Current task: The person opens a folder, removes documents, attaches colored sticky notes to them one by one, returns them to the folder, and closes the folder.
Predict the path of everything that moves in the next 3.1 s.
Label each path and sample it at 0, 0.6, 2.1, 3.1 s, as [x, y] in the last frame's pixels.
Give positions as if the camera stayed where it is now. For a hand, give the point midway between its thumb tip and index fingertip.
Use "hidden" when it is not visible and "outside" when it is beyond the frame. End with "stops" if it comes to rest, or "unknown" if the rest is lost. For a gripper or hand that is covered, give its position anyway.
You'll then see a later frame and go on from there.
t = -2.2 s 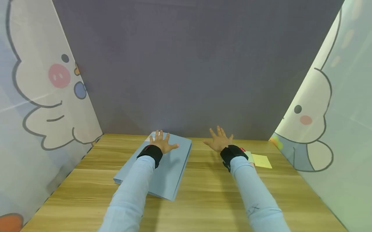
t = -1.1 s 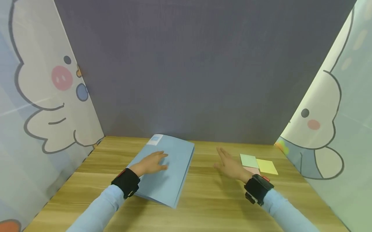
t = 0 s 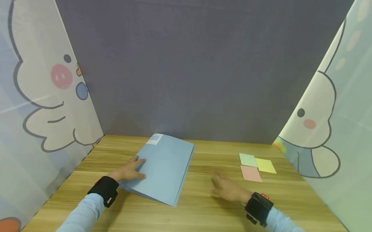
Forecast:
light blue folder: [161, 169] [167, 171] [195, 183] [200, 184]
left hand: [143, 172] [150, 179] [182, 201] [195, 214]
right hand: [212, 183] [199, 190] [223, 207] [226, 202]

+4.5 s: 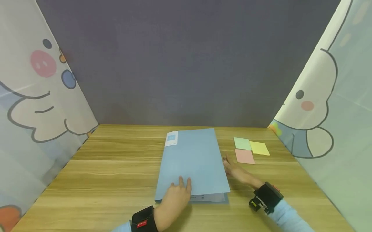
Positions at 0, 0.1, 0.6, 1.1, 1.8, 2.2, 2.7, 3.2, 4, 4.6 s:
light blue folder: [192, 164] [192, 164] [187, 156] [157, 162] [150, 163] [151, 164] [154, 165] [155, 166] [145, 157] [145, 157]
left hand: [187, 191] [186, 191] [174, 184] [143, 189] [113, 187] [76, 185] [100, 186] [125, 187] [163, 178] [163, 179]
right hand: [226, 160] [223, 165] [213, 187] [213, 187] [213, 188] [213, 188] [213, 188] [213, 188] [213, 188] [210, 186]

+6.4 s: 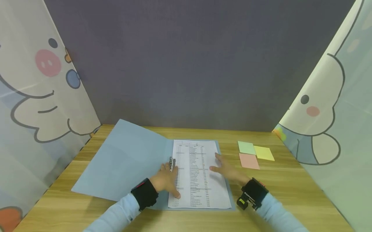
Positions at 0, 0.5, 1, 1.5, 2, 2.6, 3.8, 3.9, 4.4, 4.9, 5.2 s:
right hand: [213, 164] [218, 163] [213, 174] stops

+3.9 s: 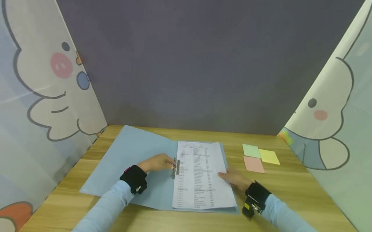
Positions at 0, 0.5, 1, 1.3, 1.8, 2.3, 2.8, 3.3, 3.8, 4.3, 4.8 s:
light blue folder: [156, 179] [156, 179] [156, 179] [156, 179] [156, 179] [156, 179] [147, 158] [138, 155] [132, 153] [133, 152] [115, 158]
left hand: [172, 169] [175, 161] [176, 152] [176, 154] [172, 177] [173, 192] [169, 194] [164, 195] [154, 195] [160, 194] [145, 196]

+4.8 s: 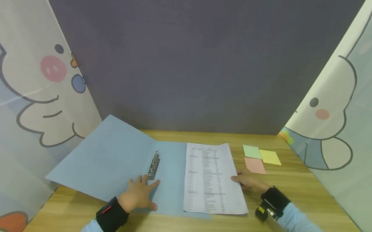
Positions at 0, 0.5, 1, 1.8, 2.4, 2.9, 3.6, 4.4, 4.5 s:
light blue folder: [131, 169] [112, 173] [105, 171] [106, 171] [101, 161] [96, 153] [94, 151] [91, 149] [91, 149]
left hand: [156, 199] [138, 202] [128, 200] [143, 213] [131, 196] [122, 188] unknown
right hand: [232, 181] [234, 183] [235, 181] [209, 197] [208, 198] [208, 197] [208, 197] [231, 188] [230, 188]

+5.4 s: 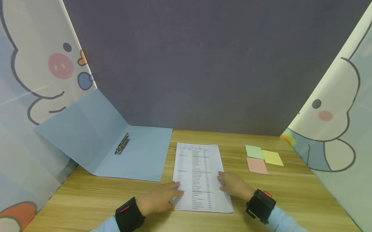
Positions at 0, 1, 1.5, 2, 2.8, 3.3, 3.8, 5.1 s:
pink sticky note pad: [257, 166] [255, 164] [251, 165] [247, 168] [245, 167] [229, 164] [205, 173] [196, 182]
right hand: [220, 188] [261, 173] [259, 169] [256, 172] [248, 169] [233, 164] [207, 174] [203, 181]

